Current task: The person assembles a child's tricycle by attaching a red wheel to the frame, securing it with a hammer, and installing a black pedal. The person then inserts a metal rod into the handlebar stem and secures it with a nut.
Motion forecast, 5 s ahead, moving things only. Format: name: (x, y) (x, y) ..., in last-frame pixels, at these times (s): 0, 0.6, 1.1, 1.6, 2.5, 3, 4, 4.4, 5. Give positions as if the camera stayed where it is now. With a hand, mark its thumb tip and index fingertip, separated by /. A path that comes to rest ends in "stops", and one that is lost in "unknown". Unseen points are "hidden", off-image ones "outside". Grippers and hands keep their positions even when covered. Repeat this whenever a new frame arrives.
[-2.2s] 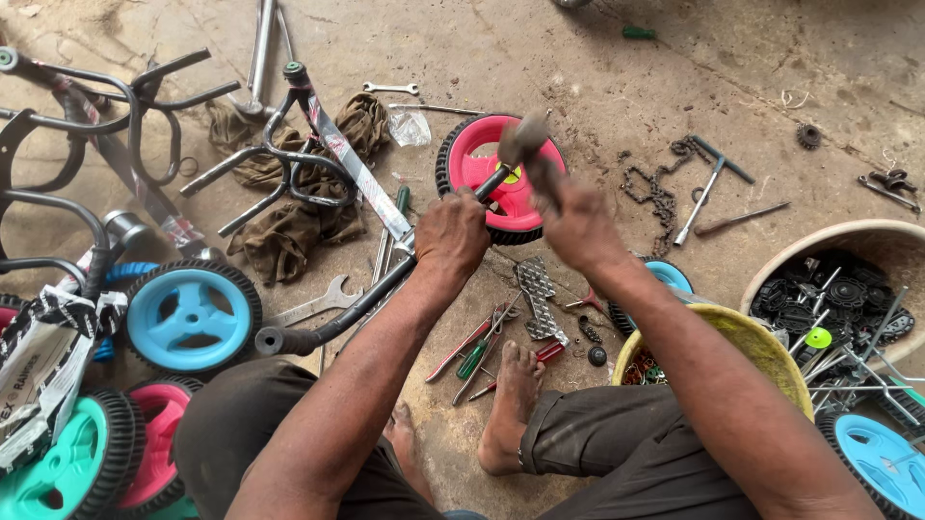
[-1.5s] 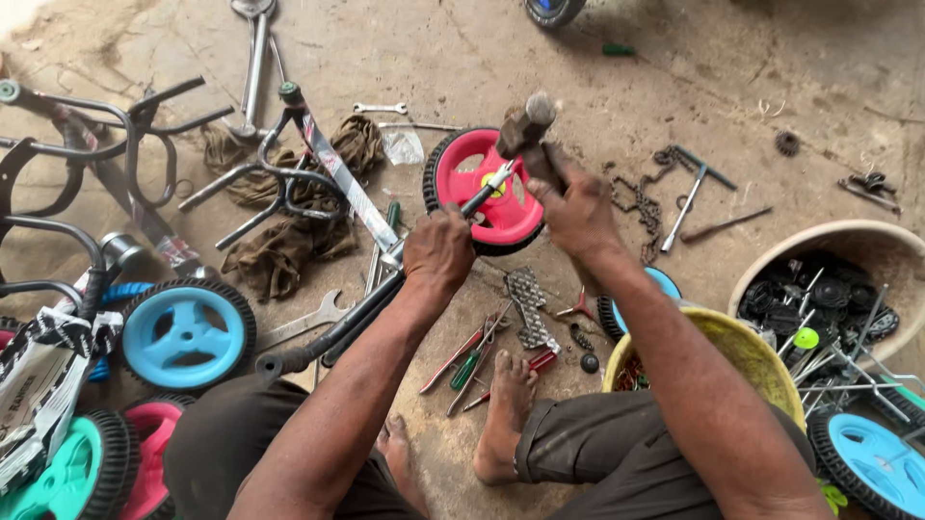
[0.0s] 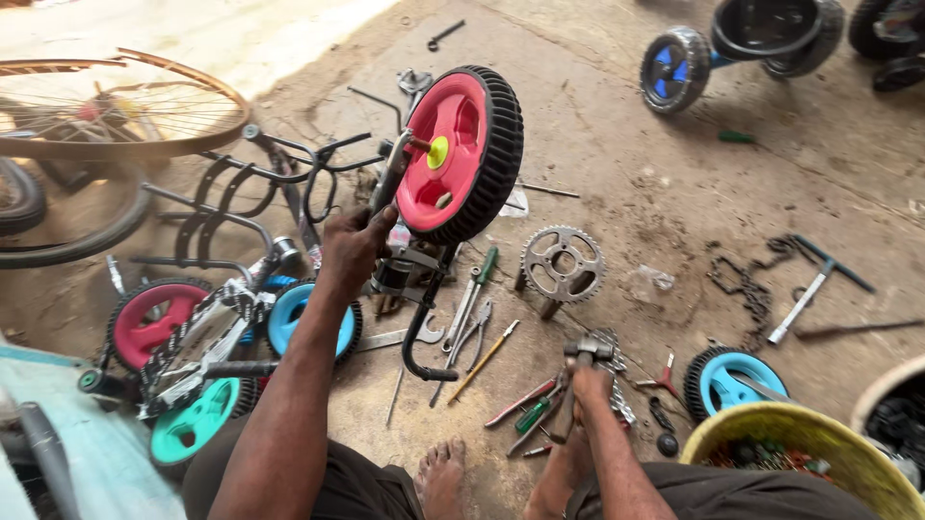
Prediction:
tricycle frame with red wheel: (431, 202) (412, 197) (395, 198) (402, 191) (504, 188) (551, 242) (540, 246) stops
hammer with wooden handle: (578, 378) (561, 392) (560, 395) (560, 395) (565, 405) (561, 401) (564, 400) (616, 357) (581, 245)
left hand: (394, 208)/(391, 230) (364, 205)/(368, 231) (325, 195)/(347, 222) (337, 189)/(358, 216) (486, 200)/(460, 212) (528, 237)/(511, 260) (531, 239)/(511, 249) (529, 245)/(517, 250) (536, 262)/(523, 274)
right hand: (578, 354)/(578, 363) (545, 378)/(550, 386) (544, 383)/(552, 392) (542, 382)/(552, 388) (544, 395)/(552, 393) (543, 391)/(549, 387) (543, 397)/(555, 386) (607, 382)/(610, 338) (582, 272)/(601, 226)

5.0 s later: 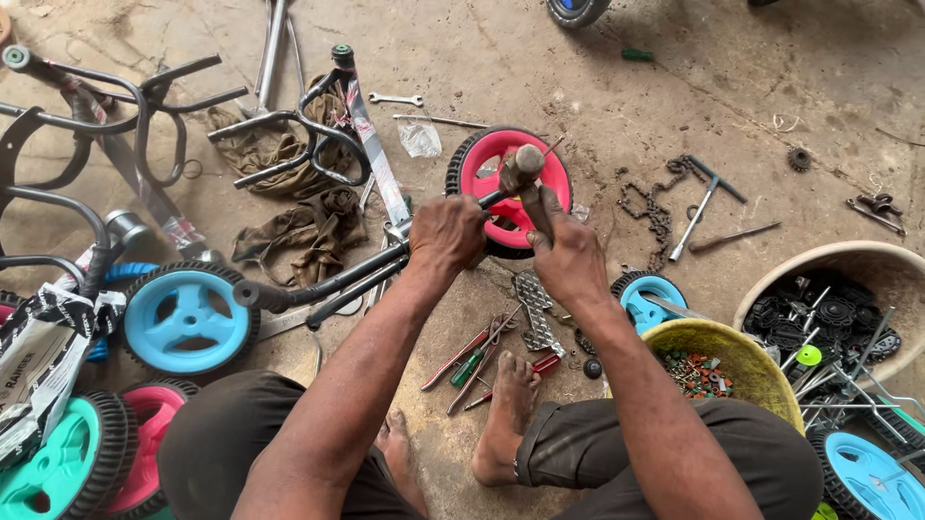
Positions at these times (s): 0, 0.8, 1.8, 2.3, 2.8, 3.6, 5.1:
tricycle frame with red wheel: (474, 199) (475, 201) (470, 175) (369, 149) (380, 171) (360, 161) (374, 185)
hammer with wooden handle: (535, 202) (557, 189) (564, 290) (490, 349) stops
left hand: (475, 211)/(461, 226) (463, 217)/(459, 228) (450, 194)/(437, 195) (320, 186)/(308, 192) (313, 194)/(328, 209) (287, 182)/(301, 205) (297, 190)/(308, 204)
right hand: (531, 227)/(552, 173) (544, 227)/(567, 177) (547, 283)/(562, 283) (508, 271)/(521, 267) (418, 147)/(475, 94) (447, 152)/(445, 119) (465, 176)/(462, 176)

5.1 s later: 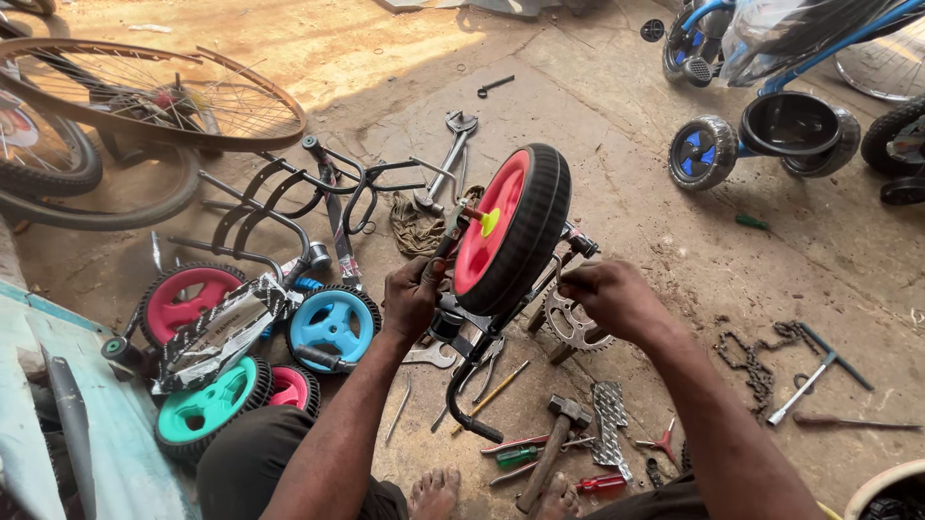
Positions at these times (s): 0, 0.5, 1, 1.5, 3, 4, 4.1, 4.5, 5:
tricycle frame with red wheel: (494, 267) (497, 262) (492, 253) (493, 257) (476, 251) (489, 250) (489, 251) (496, 246) (491, 244)
right hand: (568, 276)/(565, 276) (573, 248)/(563, 237) (552, 364)/(533, 359) (551, 372)/(537, 350) (582, 246)/(578, 237) (581, 305)/(575, 313) (573, 318)/(569, 323) (561, 342)/(560, 321) (571, 327)/(572, 309)

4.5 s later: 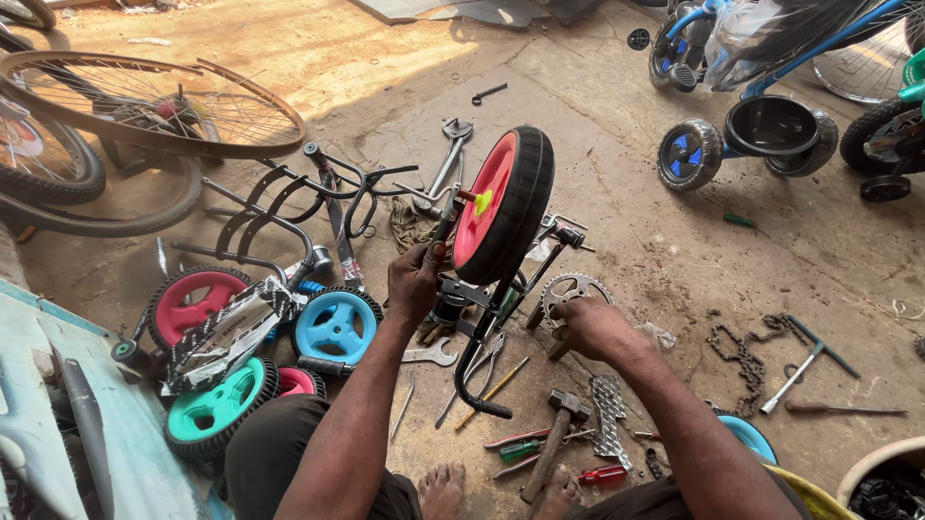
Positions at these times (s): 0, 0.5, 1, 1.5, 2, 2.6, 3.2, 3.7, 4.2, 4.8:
tricycle frame with red wheel: (491, 246) (487, 244) (480, 243) (463, 256) (493, 258) (571, 265) (548, 209) (549, 206) (561, 301) (560, 299)
hammer with wooden handle: (555, 438) (555, 438) (555, 438) (555, 438) (555, 438) (555, 438) (555, 438) (555, 438) (555, 438) (577, 421)
left hand: (442, 246)/(442, 260) (439, 242)/(434, 265) (433, 241)/(435, 263) (418, 237)/(424, 256) (446, 244)/(461, 259) (563, 255)/(546, 261) (535, 184)/(522, 200) (529, 187)/(513, 199) (556, 289)/(547, 290) (570, 301)/(560, 295)
right hand: (556, 337)/(555, 318) (566, 322)/(566, 306) (572, 305)/(576, 294) (582, 281)/(584, 271) (592, 272)/(596, 260) (649, 371)/(657, 363) (587, 361)/(599, 368) (587, 343)/(593, 350) (581, 392)/(589, 393) (561, 415)/(558, 421)

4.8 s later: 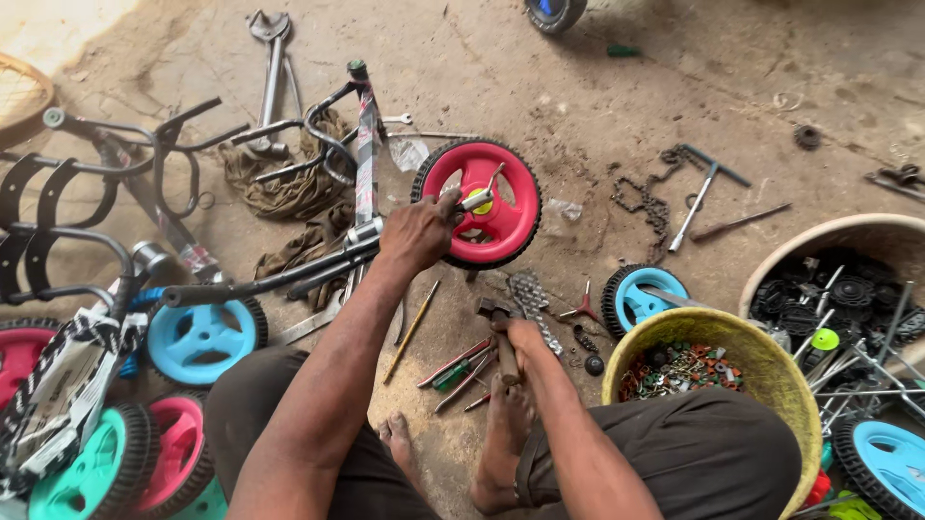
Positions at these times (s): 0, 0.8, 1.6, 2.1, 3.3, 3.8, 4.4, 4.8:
hammer with wooden handle: (503, 338) (547, 186) (524, 204) (528, 197) (501, 231) (502, 223) (483, 220) (490, 200)
left hand: (462, 213)/(450, 208) (475, 223)/(468, 211) (480, 228)/(467, 214) (482, 230)/(471, 214) (482, 233)/(477, 226) (468, 218)/(473, 217) (465, 219)/(469, 215) (461, 221)/(474, 215)
right hand: (492, 322)/(492, 328) (535, 213)/(551, 167) (537, 247)/(555, 186) (549, 235)/(554, 184) (510, 267)/(525, 222) (506, 251)/(525, 210) (504, 251)/(509, 207) (507, 244)/(524, 197)

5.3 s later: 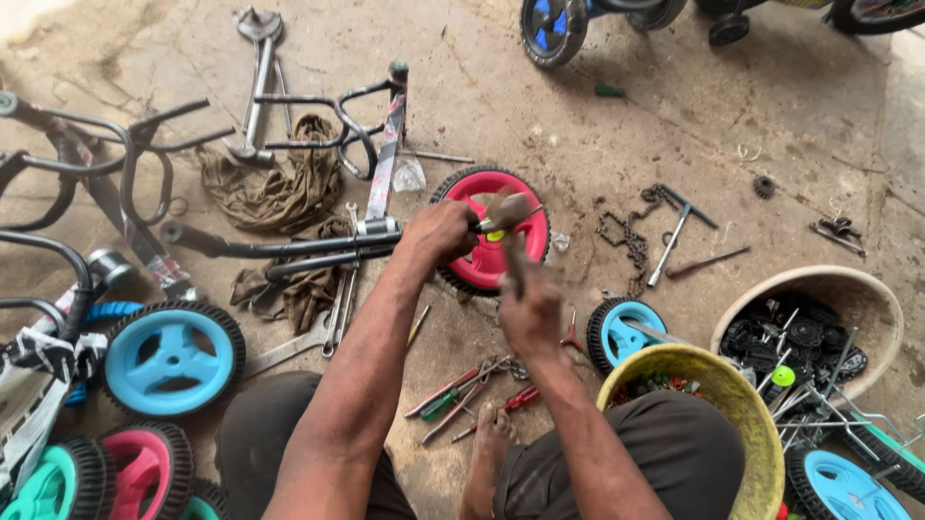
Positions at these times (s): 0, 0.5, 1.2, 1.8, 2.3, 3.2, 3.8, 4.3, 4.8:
tricycle frame with red wheel: (462, 234) (463, 233) (403, 164) (231, 215) (295, 256) (307, 270) (306, 273) (306, 269) (312, 263)
hammer with wooden handle: (513, 246) (514, 256) (559, 321) (468, 346) stops
left hand: (463, 242)/(472, 237) (462, 243)/(472, 239) (384, 159)/(381, 157) (33, 202)/(145, 221) (156, 249)/(214, 247) (204, 250)/(248, 235) (204, 249)/(251, 250) (204, 252)/(245, 234) (215, 243)/(257, 238)
right hand: (510, 276)/(524, 246) (511, 282)/(521, 245) (546, 302)/(551, 300) (484, 243)/(493, 229) (388, 241)/(381, 230) (405, 223)/(401, 211) (430, 257)/(414, 245) (428, 249)/(415, 239) (491, 190)/(482, 180)

